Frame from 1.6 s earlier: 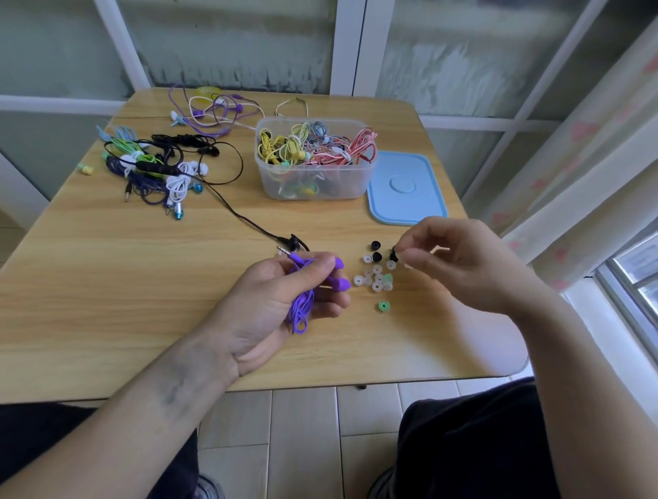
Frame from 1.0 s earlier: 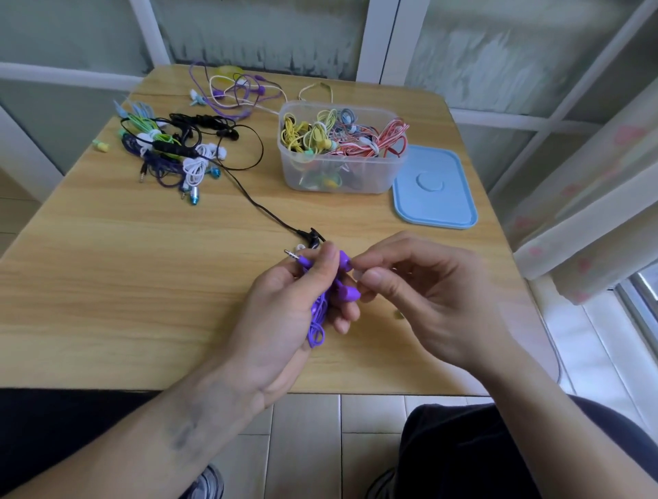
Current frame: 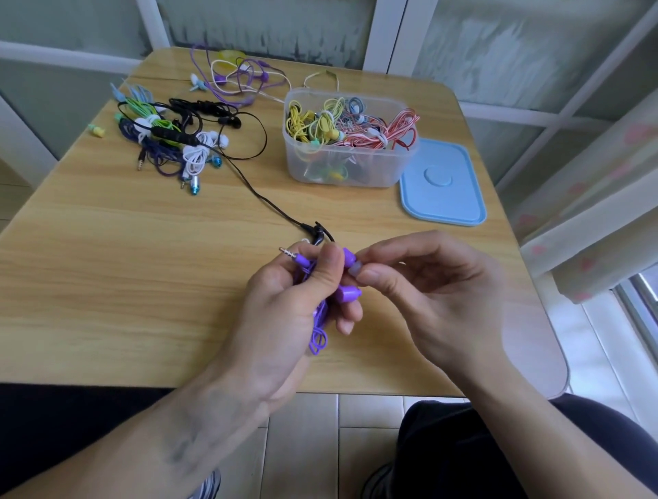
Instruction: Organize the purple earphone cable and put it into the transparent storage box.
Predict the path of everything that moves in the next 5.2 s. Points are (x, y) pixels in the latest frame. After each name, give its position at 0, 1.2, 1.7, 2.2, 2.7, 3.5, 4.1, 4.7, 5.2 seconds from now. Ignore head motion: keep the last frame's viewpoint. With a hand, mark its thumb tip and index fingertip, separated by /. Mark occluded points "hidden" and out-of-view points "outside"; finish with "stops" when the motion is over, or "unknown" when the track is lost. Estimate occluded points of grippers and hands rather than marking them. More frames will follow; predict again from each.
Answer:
purple earphones: (321, 291) (316, 272) (315, 279) (312, 283) (314, 290) (327, 304) (316, 275) (324, 293) (327, 298)
translucent silicone ear tip: (356, 269) (359, 258) (351, 263) (353, 269) (354, 276) (349, 274) (360, 253) (357, 264) (352, 261)
left hand: (341, 254)/(355, 274) (342, 242)/(349, 243) (330, 243)/(337, 256) (334, 243)/(336, 266) (339, 258)/(344, 278) (338, 255)/(348, 292) (354, 250)/(345, 260) (348, 245)/(352, 269) (334, 247)/(357, 267)
right hand: (364, 268)/(374, 254) (370, 260)/(359, 256) (361, 270)/(360, 256) (360, 272)/(353, 256) (358, 277)/(350, 267) (366, 265)/(357, 258) (365, 261)/(357, 249) (354, 274)/(362, 254) (422, 247)/(414, 241)

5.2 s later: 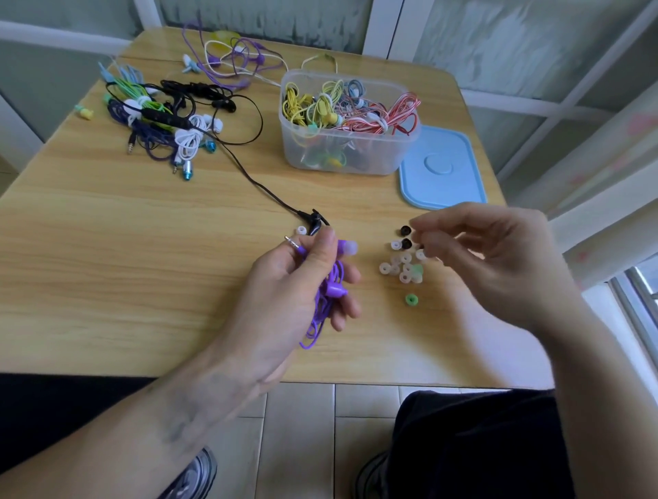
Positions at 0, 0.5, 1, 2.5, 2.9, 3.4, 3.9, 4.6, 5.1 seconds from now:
purple earphones: (325, 286) (334, 282) (330, 274) (323, 286) (318, 277) (321, 274) (319, 265) (305, 260) (310, 275)
translucent silicone ear tip: (351, 248) (362, 252) (363, 247) hidden (345, 242) (348, 245) (339, 243) (324, 241) (324, 259)
left hand: (332, 233)/(356, 255) (372, 280)/(365, 254) (377, 271)/(364, 245) (355, 261)/(362, 251) (346, 261)/(352, 234) (366, 268)/(353, 247) (352, 256)/(357, 242) (356, 244)/(354, 237) (356, 269)/(360, 259)
right hand: (423, 235)/(415, 229) (411, 282)/(412, 273) (393, 270)/(399, 270) (362, 272)/(359, 265) (346, 280)/(356, 269) (359, 261)/(356, 256) (363, 278)/(369, 265) (365, 262)/(358, 254) (365, 267)/(362, 257)

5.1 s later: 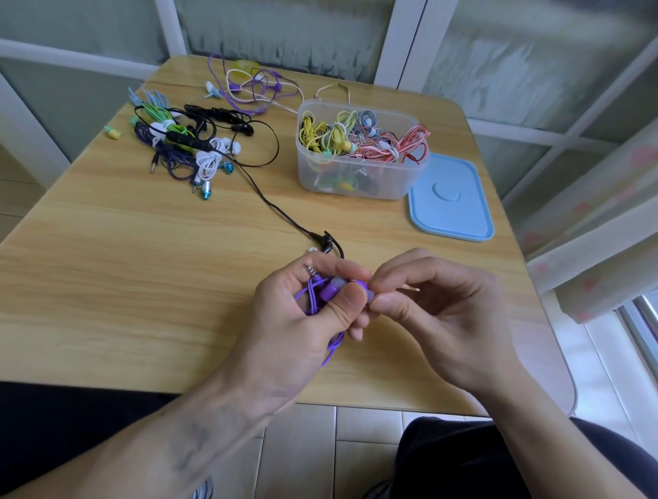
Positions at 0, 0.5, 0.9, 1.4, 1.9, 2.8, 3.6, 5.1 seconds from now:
purple earphones: (324, 298) (327, 303) (326, 306) (326, 285) (320, 287) (339, 325) (321, 286) (384, 136)
translucent silicone ear tip: (337, 283) (339, 287) (336, 295) (334, 276) (329, 278) (339, 304) (326, 281) hidden
translucent silicone ear tip: (370, 295) (374, 300) (372, 302) (382, 274) (379, 281) (382, 311) (376, 274) hidden
left hand: (367, 294)/(373, 285) (371, 297)/(375, 290) (368, 303)/(370, 296) (372, 277)/(368, 264) (372, 279)/(365, 273) (376, 313)/(377, 307) (372, 281)/(357, 273) (425, 116)/(416, 116)
right hand: (377, 292)/(374, 282) (379, 293)/(376, 285) (373, 296)/(375, 291) (388, 276)/(387, 267) (386, 290)/(376, 271) (390, 310)/(384, 301) (379, 284)/(375, 267) (433, 203)/(432, 187)

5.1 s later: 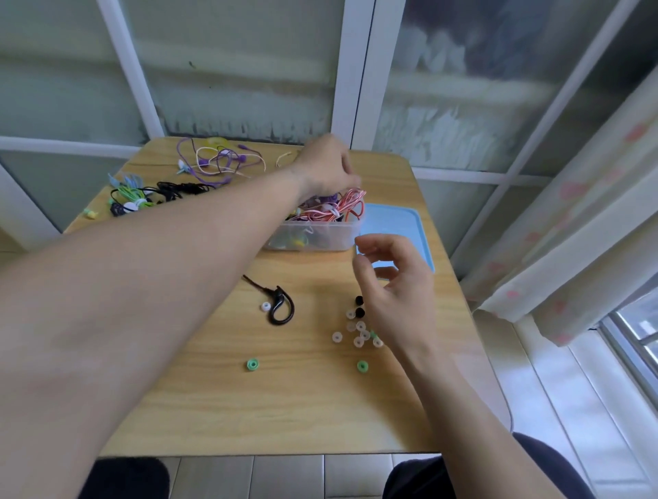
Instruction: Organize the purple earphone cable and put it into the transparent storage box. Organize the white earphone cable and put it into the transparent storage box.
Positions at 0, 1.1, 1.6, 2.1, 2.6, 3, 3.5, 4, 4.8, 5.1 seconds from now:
purple earphones: (327, 198) (340, 200) stops
white earphones: (173, 233) (173, 233) (173, 233) (168, 230) (149, 202) (153, 235) (286, 286) (307, 319) (278, 313) (277, 299)
left hand: (359, 179)/(352, 179) (305, 167)/(318, 164) (180, 239)/(190, 210) (156, 239)/(161, 237) (125, 196)/(130, 202) (158, 191)/(146, 211) (278, 290)/(289, 270) (310, 337)/(313, 340) (299, 301)/(304, 317) (298, 299)/(304, 291)
right hand: (362, 256)/(358, 243) (364, 259)/(359, 253) (353, 266)/(346, 260) (345, 267)/(338, 264) (349, 269)/(343, 266) (341, 271)/(334, 269) (301, 299)/(303, 273) (308, 317)/(306, 287) (334, 331)/(333, 333) (321, 307)/(324, 290)

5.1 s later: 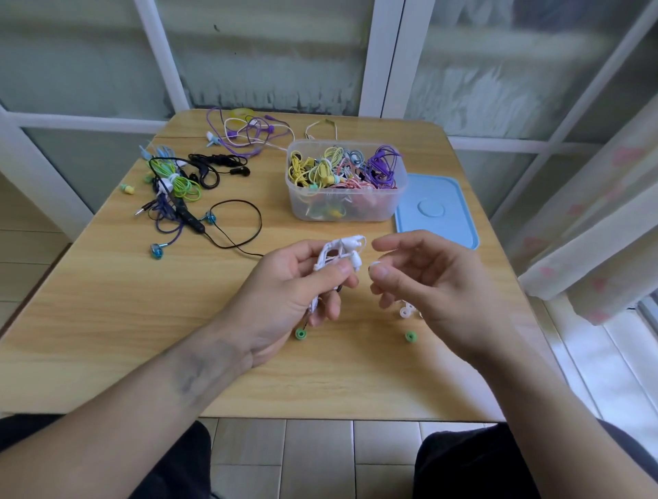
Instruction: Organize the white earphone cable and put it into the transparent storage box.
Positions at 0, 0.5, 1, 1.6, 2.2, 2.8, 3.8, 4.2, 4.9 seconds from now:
white earphones: (334, 263) (321, 271) (315, 267) (313, 269) (313, 276) (310, 285) (306, 279) (308, 283) (314, 290)
white silicone ear tip: (374, 264) (371, 265) (363, 268) (357, 269) (360, 277) (356, 283) (349, 277) (347, 268) (350, 281)
left hand: (349, 266)/(353, 259) (353, 264)/(358, 260) (346, 271)/(342, 252) (352, 268)/(355, 254) (359, 278)/(356, 264) (351, 289)/(349, 276) (351, 288)/(335, 282) (348, 279)/(346, 266) (342, 260)/(349, 269)
right hand: (376, 273)/(376, 257) (374, 276)/(370, 263) (374, 277)/(362, 264) (362, 277)/(361, 268) (363, 285)/(358, 277) (360, 289)/(352, 282) (351, 288)/(347, 285) (351, 273)/(348, 264) (402, 253)/(401, 244)

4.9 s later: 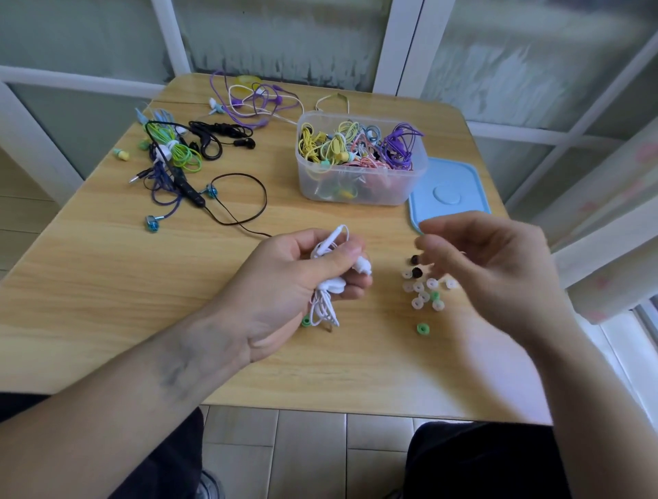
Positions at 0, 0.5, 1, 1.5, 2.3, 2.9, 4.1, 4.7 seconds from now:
white earphones: (330, 276) (334, 282) (327, 284) (331, 282) (334, 271) (336, 275) (337, 263) (349, 257)
white silicone ear tip: (365, 268) (369, 268) (358, 273) (358, 280) (361, 275) hidden (361, 291) (374, 283)
white silicone ear tip: hidden hidden (402, 270) (397, 267) (385, 259) (379, 265) (376, 260) (383, 246)
left hand: (359, 244)/(364, 254) (365, 252)/(369, 259) (364, 247)/(362, 262) (377, 251)/(366, 264) (372, 245)/(364, 253) (380, 261)/(369, 266) (375, 258)/(363, 271) (385, 248)/(371, 265)
right hand: (422, 240)/(422, 230) (405, 288)/(409, 290) (410, 270)/(397, 270) (420, 239)/(418, 245) (390, 267)/(373, 241) (387, 272)/(381, 260) (373, 271)/(378, 251) (383, 251)/(370, 228)

